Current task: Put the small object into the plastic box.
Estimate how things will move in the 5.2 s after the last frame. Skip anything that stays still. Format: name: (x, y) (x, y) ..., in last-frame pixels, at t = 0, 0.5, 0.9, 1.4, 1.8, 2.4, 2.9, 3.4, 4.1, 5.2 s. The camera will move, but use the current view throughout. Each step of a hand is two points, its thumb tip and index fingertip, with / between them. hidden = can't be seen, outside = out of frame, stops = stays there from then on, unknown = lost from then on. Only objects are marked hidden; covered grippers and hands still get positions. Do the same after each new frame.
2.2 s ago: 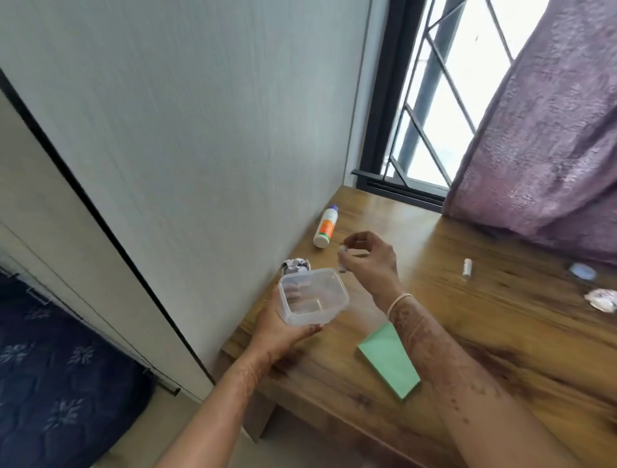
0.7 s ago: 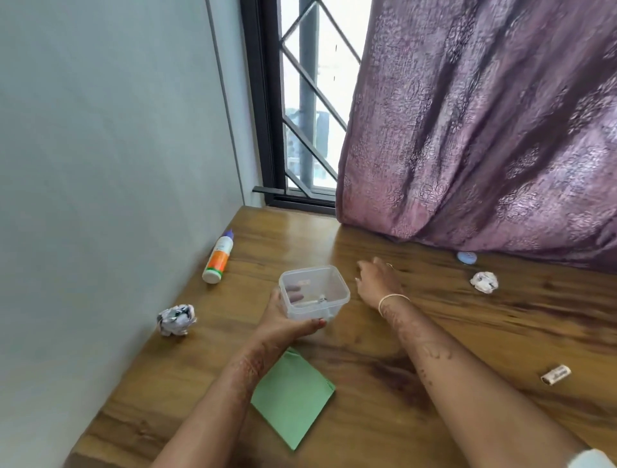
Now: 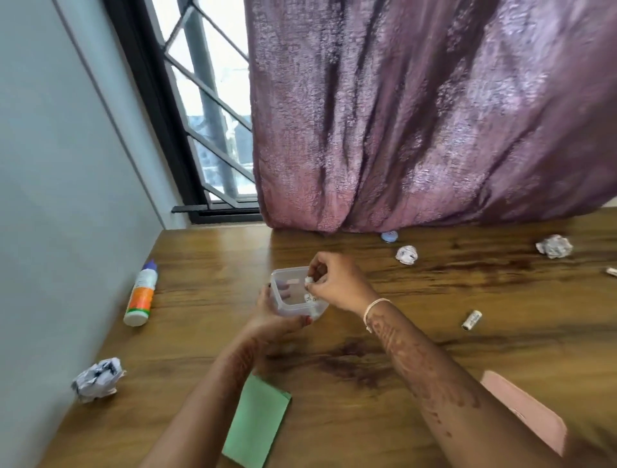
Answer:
clear plastic box: (295, 292) (359, 312) (399, 326) (404, 321) (403, 322) (467, 319) (582, 292) (584, 290) (585, 288) (408, 281)
small white battery: (309, 298) (368, 325) (398, 339) (404, 337) (408, 335) (456, 332) (521, 314) (578, 298) (579, 295) (395, 287)
small white battery: (308, 282) (362, 314) (406, 342) (415, 339) (418, 338) (466, 336) (534, 316) (593, 299) (593, 296) (403, 287)
small white battery: (471, 319) (471, 319) (470, 316) (467, 313) (405, 311) (472, 340) (538, 320) (595, 304) (596, 301) (409, 288)
small white battery: (611, 272) (611, 272) (611, 272) (611, 272) (611, 272) (611, 272) (611, 272) (611, 272) outside (415, 288)
left hand: (315, 324)/(289, 289) (376, 358)/(360, 306) (403, 374)/(384, 315) (416, 367)/(387, 309) (425, 367)/(392, 307) (471, 368)/(449, 307) (606, 334)/(558, 283) (595, 324)/(572, 281) (593, 325)/(576, 279) (424, 316)/(395, 273)
right hand: (304, 283)/(309, 277) (373, 315)/(374, 310) (465, 312)/(460, 305) (460, 317)/(464, 308) (409, 312)/(411, 304) (498, 310)/(502, 309) outside outside outside (428, 272)/(423, 269)

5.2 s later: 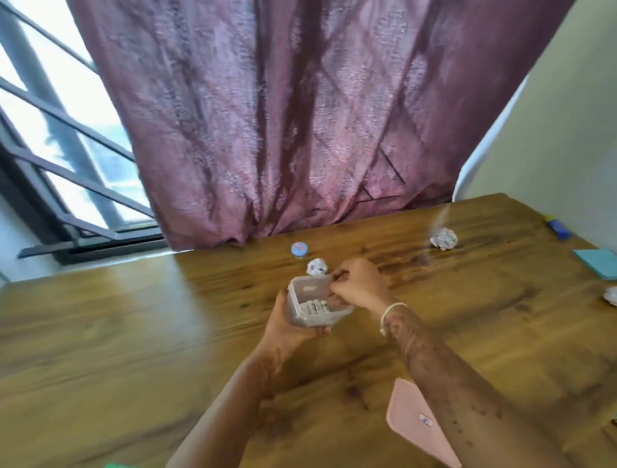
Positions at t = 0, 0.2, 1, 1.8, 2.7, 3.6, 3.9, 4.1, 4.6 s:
clear plastic box: (317, 301) (295, 297) (284, 293) (323, 335) outside outside outside outside outside
pink box lid: (420, 422) (420, 422) (420, 422) (420, 422) (457, 390) outside outside outside outside
small white battery: (305, 310) (279, 306) (275, 304) hidden hidden hidden hidden hidden hidden
small white battery: (311, 309) (286, 304) (282, 303) (322, 346) hidden hidden hidden hidden hidden
small white battery: (318, 308) (293, 304) (289, 302) (331, 346) hidden hidden hidden hidden hidden
small white battery: (325, 307) (300, 304) (296, 301) (339, 346) hidden hidden hidden hidden hidden
small round blue tin: (300, 249) (300, 249) (281, 235) (304, 346) outside hidden hidden hidden hidden
left hand: (334, 338)/(305, 292) (302, 333)/(281, 290) (288, 329)/(277, 288) (330, 386)/(318, 329) outside/(352, 431) outside outside outside outside
right hand: (335, 288)/(329, 287) (326, 253)/(323, 252) (278, 245)/(281, 225) (344, 319)/(338, 316) (471, 457)/(476, 386) outside outside outside outside

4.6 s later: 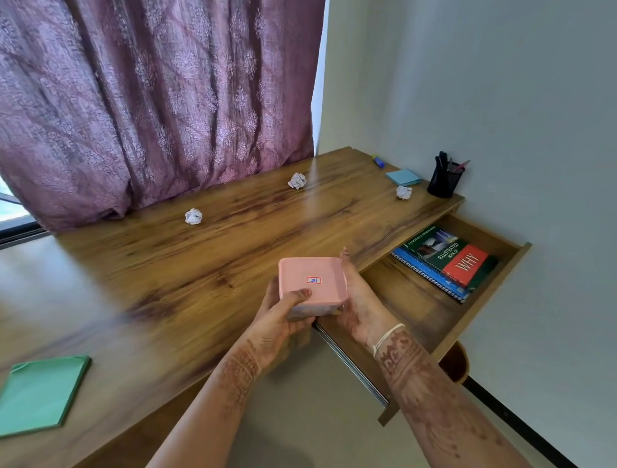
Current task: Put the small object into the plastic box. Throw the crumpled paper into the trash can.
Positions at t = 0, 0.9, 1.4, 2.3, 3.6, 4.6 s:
clear plastic box: (313, 304) (354, 307) (402, 310) (394, 304) (382, 325) (354, 293)
pink box lid: (312, 280) (358, 299) (415, 301) (404, 294) (386, 319) (353, 291)
wooden desk drawer: (429, 304) (429, 304) (429, 304) (429, 304) (429, 304) (441, 298)
left hand: (313, 297)/(300, 273) (358, 263)/(355, 278) (456, 273)/(435, 278) (440, 260)/(431, 281) (436, 296)/(426, 300) (482, 320)/(470, 328)
right hand: (342, 249)/(310, 273) (392, 263)/(376, 278) (456, 265)/(450, 274) (453, 252)/(449, 271) (439, 273)/(441, 286) (496, 280)/(497, 281)

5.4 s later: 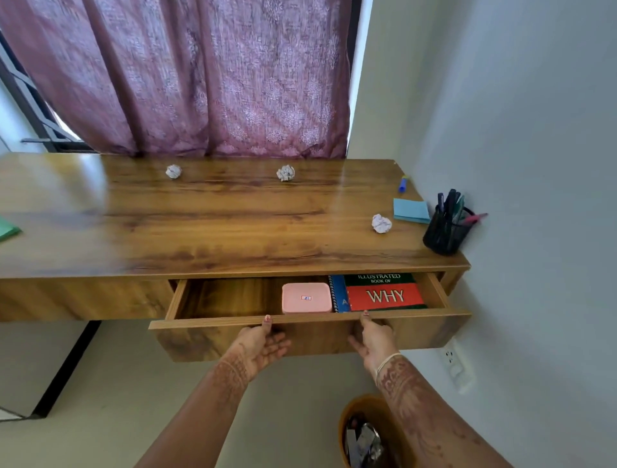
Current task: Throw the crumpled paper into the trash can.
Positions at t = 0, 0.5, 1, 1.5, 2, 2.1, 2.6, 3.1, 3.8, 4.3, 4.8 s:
wooden desk drawer: (310, 318) (309, 300) (312, 297) (316, 293) stops
left hand: (273, 320)/(278, 329) (265, 261)/(264, 273) (266, 266)/(267, 272) (267, 279)/(254, 286) (211, 305)/(213, 296) (173, 309)/(178, 301) (21, 261)/(30, 254) outside outside outside outside
right hand: (361, 313)/(367, 316) (351, 255)/(356, 276) (350, 259)/(356, 272) (350, 278)/(352, 283) (293, 299)/(288, 302) (266, 303)/(262, 305) (112, 242)/(110, 244) (7, 223)/outside (7, 208)/outside (4, 204)/(7, 208) (17, 191)/(22, 199)

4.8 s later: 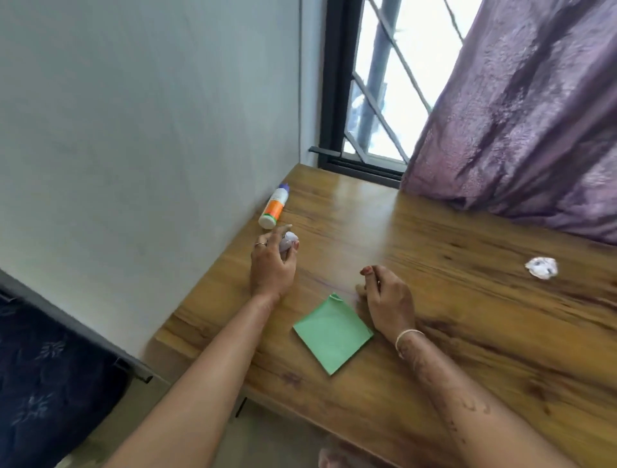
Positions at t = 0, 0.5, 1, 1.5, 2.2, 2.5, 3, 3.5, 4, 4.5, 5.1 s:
crumpled printed paper ball: (287, 242) (436, 269) (465, 285) (491, 311) outside outside outside outside hidden hidden hidden
small crumpled white paper ball: (542, 267) (542, 267) (532, 265) (561, 285) outside hidden hidden outside hidden hidden hidden
left hand: (295, 243)/(291, 225) (446, 261)/(456, 258) (472, 264)/(465, 271) (496, 290)/(502, 296) outside outside outside outside outside unknown
right hand: (368, 270)/(363, 276) (502, 288)/(517, 274) (523, 274)/(538, 247) (555, 288)/(563, 273) outside outside unknown

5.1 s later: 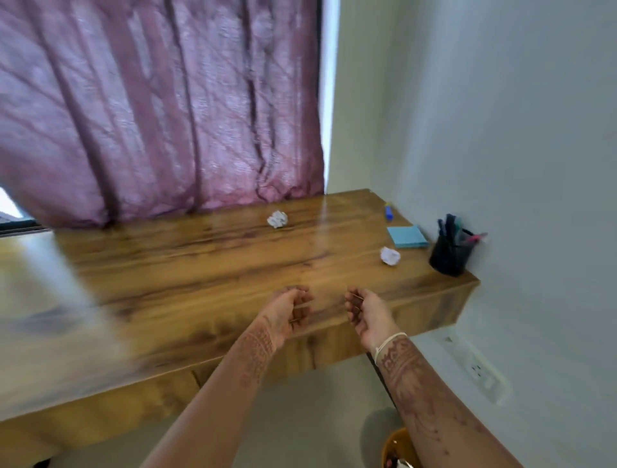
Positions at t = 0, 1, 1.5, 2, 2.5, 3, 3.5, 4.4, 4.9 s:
crumpled printed paper ball: (278, 219) (278, 219) (278, 219) (285, 219) (290, 223) (315, 236) (326, 250) (425, 371) (413, 461)
crumpled plain white paper ball: (389, 256) (389, 256) (389, 256) (389, 256) (389, 256) (390, 260) (391, 265) (494, 445) outside
left hand: (298, 293)/(307, 290) (256, 242)/(255, 240) (279, 227)/(265, 209) (293, 218)/(285, 212) (295, 225)/(299, 218) (317, 231)/(322, 231) (326, 241)/(333, 241) (429, 362)/(442, 365) (421, 452)/(423, 452)
right hand: (354, 291)/(347, 289) (307, 248)/(307, 251) (315, 250)/(315, 243) (315, 242)/(315, 241) (314, 242)/(314, 240) (380, 250)/(388, 238) (383, 268)/(391, 258) (507, 439)/(488, 435) outside

